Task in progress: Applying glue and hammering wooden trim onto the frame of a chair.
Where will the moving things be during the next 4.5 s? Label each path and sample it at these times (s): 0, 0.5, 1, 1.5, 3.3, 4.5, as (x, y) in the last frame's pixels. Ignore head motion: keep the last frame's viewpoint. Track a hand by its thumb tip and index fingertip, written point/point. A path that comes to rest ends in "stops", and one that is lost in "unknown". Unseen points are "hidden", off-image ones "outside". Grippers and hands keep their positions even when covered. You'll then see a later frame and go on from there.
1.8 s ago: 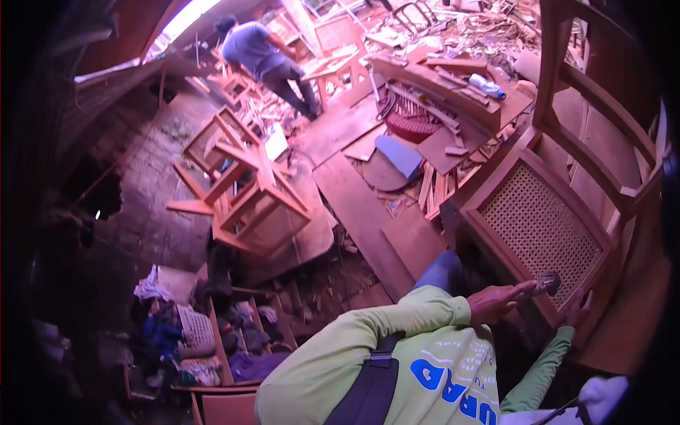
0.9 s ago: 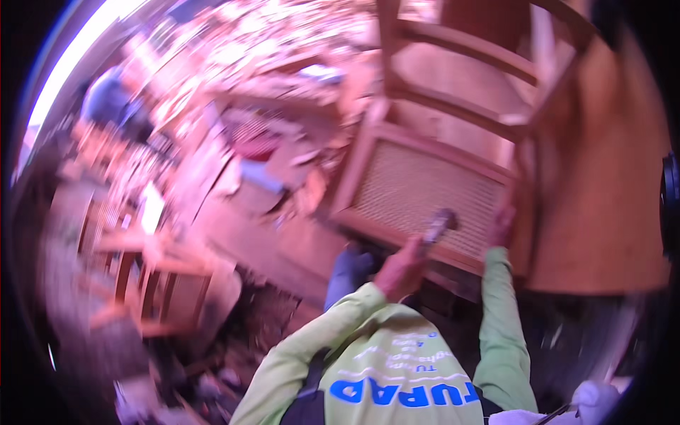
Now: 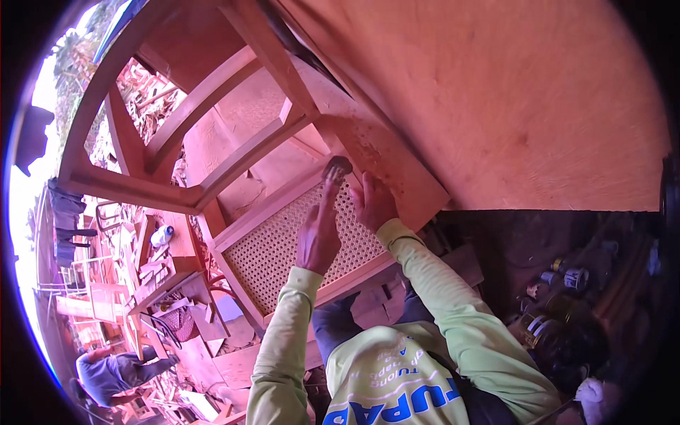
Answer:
claw hammer: (331, 187) (325, 183) (331, 187) (346, 211) (304, 166) (282, 199)
left hand: (333, 218)/(332, 185) (328, 216)/(326, 183) (331, 214)/(330, 179) (342, 242)/(343, 214) (293, 178)/(286, 170) (283, 225)/(271, 202)
right hand: (352, 191)/(365, 173) (350, 189)/(362, 173) (364, 214)/(376, 193) (366, 216)/(377, 196) (286, 217)/(296, 208) (325, 183)/(314, 161)

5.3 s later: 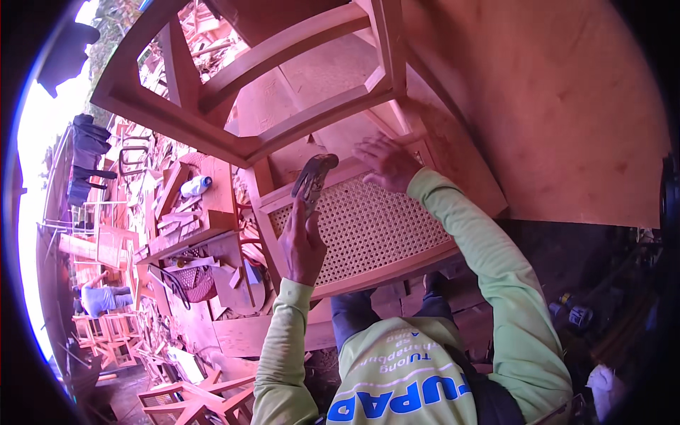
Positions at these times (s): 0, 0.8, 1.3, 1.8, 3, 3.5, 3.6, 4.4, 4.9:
claw hammer: (310, 188) (322, 198) (277, 220) (276, 220) (255, 227) (261, 219) (257, 225) (276, 215) (256, 268)
left hand: (313, 216)/(300, 193) (321, 221)/(311, 199) (287, 242)/(271, 227) (280, 242)/(265, 228) (268, 248)/(250, 234) (272, 242)/(253, 227) (269, 243)/(251, 230) (282, 237)/(265, 221) (272, 283)/(254, 271)
right hand: (367, 178)/(355, 151) (360, 175)/(353, 153) (357, 179)/(349, 153) (316, 196)/(308, 172) (294, 206)/(289, 183) (293, 205)/(289, 180) (298, 203)/(292, 175) (312, 194)/(310, 171) (316, 194)/(306, 166)

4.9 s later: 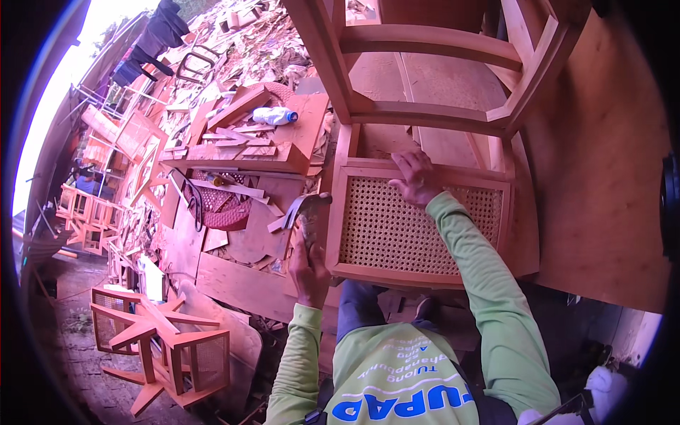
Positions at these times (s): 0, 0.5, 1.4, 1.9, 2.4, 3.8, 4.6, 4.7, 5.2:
claw hammer: (307, 224) (360, 184) (318, 335) (301, 299) (329, 273) (322, 278) (328, 281) (319, 278) (320, 273)
left hand: (316, 246)/(304, 226) (357, 209)/(349, 188) (323, 346)/(317, 341) (297, 319)/(291, 301) (309, 289)/(312, 263) (307, 297)/(309, 275) (310, 297)/(313, 277) (307, 298)/(307, 277) (305, 294)/(305, 273)
right hand: (391, 182)/(396, 153) (392, 181)/(398, 159) (406, 184)/(397, 163) (351, 202)/(365, 150) (344, 200)/(359, 150) (366, 268)/(341, 214) stops

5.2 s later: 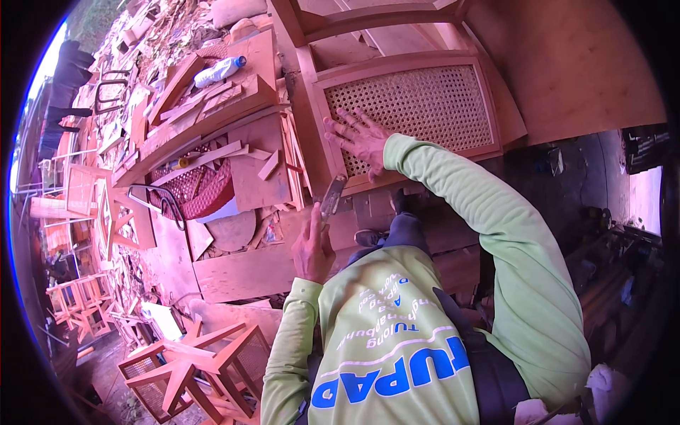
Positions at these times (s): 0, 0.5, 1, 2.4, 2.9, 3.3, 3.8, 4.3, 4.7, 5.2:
claw hammer: (329, 203) (332, 200) (298, 127) (166, 100) (190, 117) (205, 91) (205, 91) (205, 91) (205, 91) hidden
left hand: (324, 232)/(317, 206) (324, 225)/(317, 199) (303, 158)/(288, 130) (178, 101)/(170, 97) (207, 96)/(191, 102) (260, 96)/(264, 90) (335, 201)/(329, 192) (355, 171)/(337, 161) (314, 214)/(306, 204) (380, 243)/(381, 231)
right hand: (374, 181)/(327, 133) (376, 181)/(330, 130) (375, 184)/(331, 135) (381, 185)/(341, 135) (376, 189)/(334, 142) (377, 186)/(337, 138) (384, 180)/(338, 128) (385, 176)/(351, 129) (385, 181)/(351, 130) (375, 183)/(339, 132)

